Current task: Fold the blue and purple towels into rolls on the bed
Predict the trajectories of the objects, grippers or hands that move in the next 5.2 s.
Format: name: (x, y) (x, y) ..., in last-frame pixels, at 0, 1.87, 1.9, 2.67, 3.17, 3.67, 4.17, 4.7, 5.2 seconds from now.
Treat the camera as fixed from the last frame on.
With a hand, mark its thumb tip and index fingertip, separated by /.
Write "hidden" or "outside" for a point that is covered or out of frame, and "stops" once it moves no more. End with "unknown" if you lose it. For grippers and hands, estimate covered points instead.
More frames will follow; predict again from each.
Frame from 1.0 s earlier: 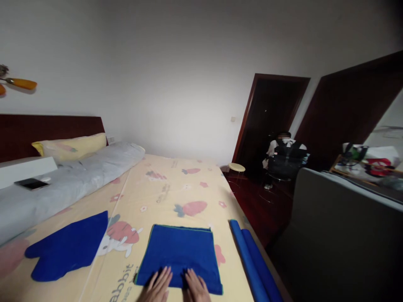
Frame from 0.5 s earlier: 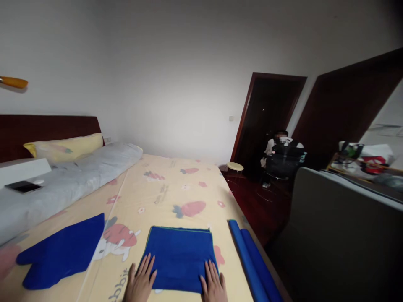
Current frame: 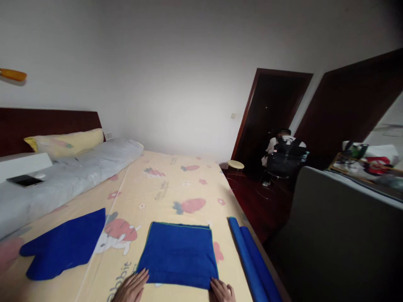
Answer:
blue towel with green trim: (179, 254) (180, 248) (180, 248) (180, 247) (178, 253) (177, 263) (177, 262) (176, 260) (176, 258)
left hand: (142, 286)/(152, 274) (160, 258)/(165, 245) (164, 259)/(170, 247) (150, 271)/(162, 260) (137, 273)/(149, 266) (134, 286)/(143, 277) (169, 285)/(178, 274) (166, 279)/(176, 266) (168, 277)/(178, 263)

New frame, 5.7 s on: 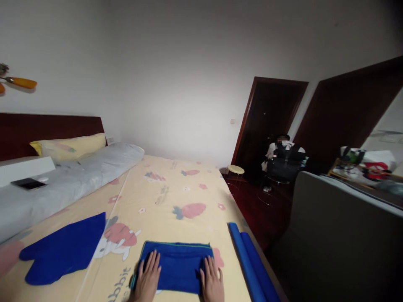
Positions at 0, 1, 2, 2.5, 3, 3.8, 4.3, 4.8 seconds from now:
left hand: (158, 271)/(163, 256) (139, 278)/(148, 271) (162, 268)/(169, 257) (163, 259)/(168, 248) (133, 281)/(149, 269) (153, 272)/(160, 261) (147, 269)/(155, 256) (147, 277)/(155, 261)
right hand: (199, 273)/(199, 261) (216, 286)/(209, 280) (187, 269)/(184, 259) (200, 258)/(201, 250) (214, 288)/(204, 273) (193, 277)/(188, 263) (194, 271)/(193, 257) (202, 276)/(201, 260)

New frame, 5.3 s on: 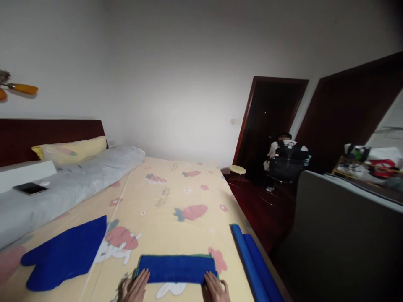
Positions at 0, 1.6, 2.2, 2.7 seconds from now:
blue towel with green trim: (176, 268) (179, 258) (184, 251) (202, 276)
left hand: (138, 288)/(150, 274) (149, 266)/(155, 249) (162, 284)/(166, 274) outside/(191, 291)
right hand: (212, 289)/(201, 276) (205, 266)/(201, 252) (206, 233)/(202, 226) (211, 254)/(214, 246)

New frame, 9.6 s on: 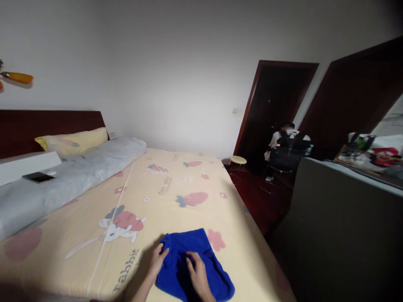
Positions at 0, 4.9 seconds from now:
purplish-blue towel: (191, 264) (187, 248)
left hand: (173, 250)/(172, 247) (142, 244)/(142, 233)

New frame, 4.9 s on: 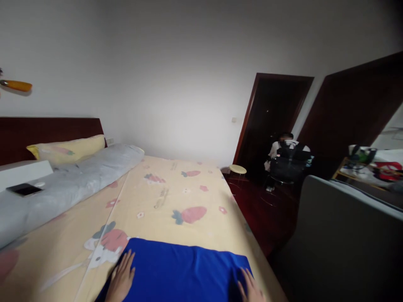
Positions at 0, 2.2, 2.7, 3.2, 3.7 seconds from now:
purplish-blue towel: (183, 275) hidden (184, 289) (182, 283) (185, 267)

